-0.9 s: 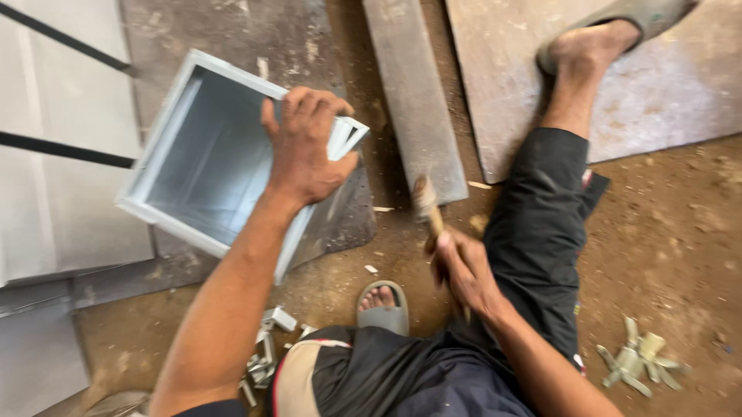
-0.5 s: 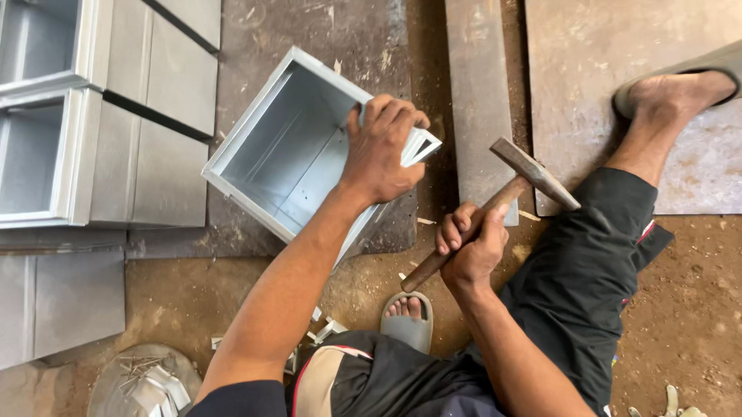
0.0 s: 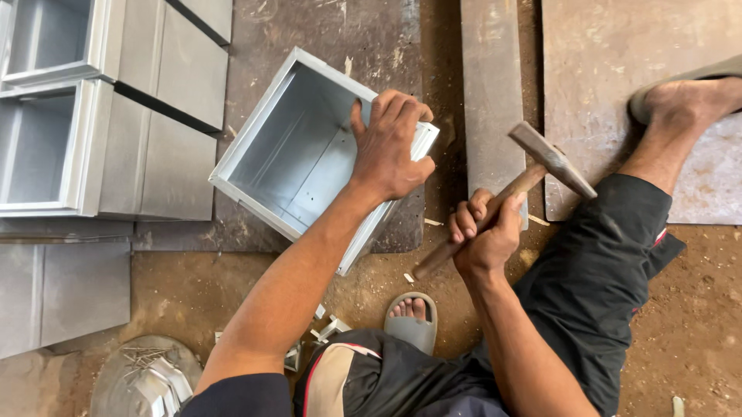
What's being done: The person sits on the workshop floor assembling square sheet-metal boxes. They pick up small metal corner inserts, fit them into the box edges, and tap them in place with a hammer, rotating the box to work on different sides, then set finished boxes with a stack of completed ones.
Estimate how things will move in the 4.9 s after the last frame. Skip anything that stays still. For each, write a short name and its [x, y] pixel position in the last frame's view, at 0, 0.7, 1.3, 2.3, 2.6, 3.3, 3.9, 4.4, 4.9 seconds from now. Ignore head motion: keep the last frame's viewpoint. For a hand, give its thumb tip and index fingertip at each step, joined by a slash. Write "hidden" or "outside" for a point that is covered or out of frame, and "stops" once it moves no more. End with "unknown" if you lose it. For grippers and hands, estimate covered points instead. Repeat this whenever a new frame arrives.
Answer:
open square sheet-metal box: [321, 156] [306, 164] [302, 165] [306, 162] [318, 158] [337, 144] [341, 152] [385, 202] [424, 117]
wooden-handled hammer: [510, 195] [465, 153] [474, 121] [482, 308] stops
left hand: [422, 159]/[425, 118] [403, 145]/[404, 87] [397, 136]/[393, 83] [410, 144]/[417, 97] [425, 152]/[437, 103] [436, 161]/[458, 94] [357, 65]/[349, 41] [383, 110]/[379, 82] [487, 140]/[551, 101]
right hand: [532, 191]/[489, 214] [469, 143]/[459, 179] [489, 118]/[469, 154] [463, 308]/[479, 323] [469, 260]/[478, 250] [446, 131]/[465, 149] [423, 124]/[452, 128] [482, 205]/[514, 227] [507, 210]/[511, 216]

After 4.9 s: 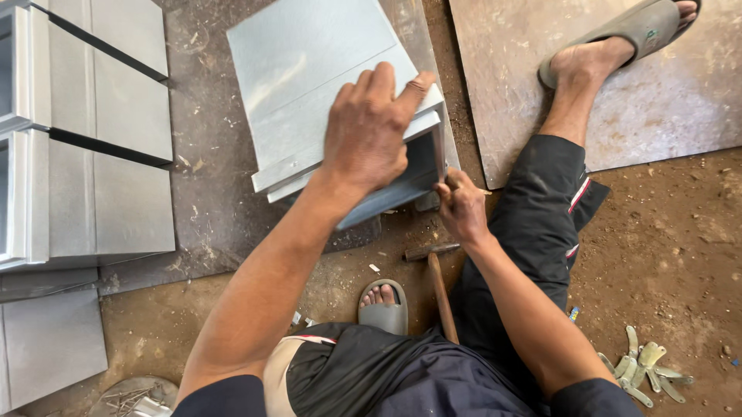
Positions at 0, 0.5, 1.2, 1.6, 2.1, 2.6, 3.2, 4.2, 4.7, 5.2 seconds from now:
open square sheet-metal box: [339, 110] [359, 112] [359, 118] [361, 122] [358, 132] [362, 137] [360, 137] [358, 125] [357, 127] [361, 138]
wooden-handled hammer: [438, 284] [438, 284] [440, 281] [454, 233] [448, 196] [447, 196] [450, 193] [452, 188] [446, 190] [454, 195]
left hand: [390, 118]/[430, 74] [460, 108]/[463, 73] [499, 85]/[470, 85] [498, 77]/[474, 86] [494, 78]/[493, 78] [499, 80]/[489, 93] [501, 74]/[490, 83] [499, 74]/[486, 83] [499, 71]/[483, 86] [490, 77]/[490, 78]
right hand: [439, 182]/[444, 188] [454, 172]/[449, 169] [433, 291]/[453, 285] [465, 253]/[473, 272] [463, 213]/[472, 235] [459, 216]/[468, 234] [464, 210]/[471, 232] stops

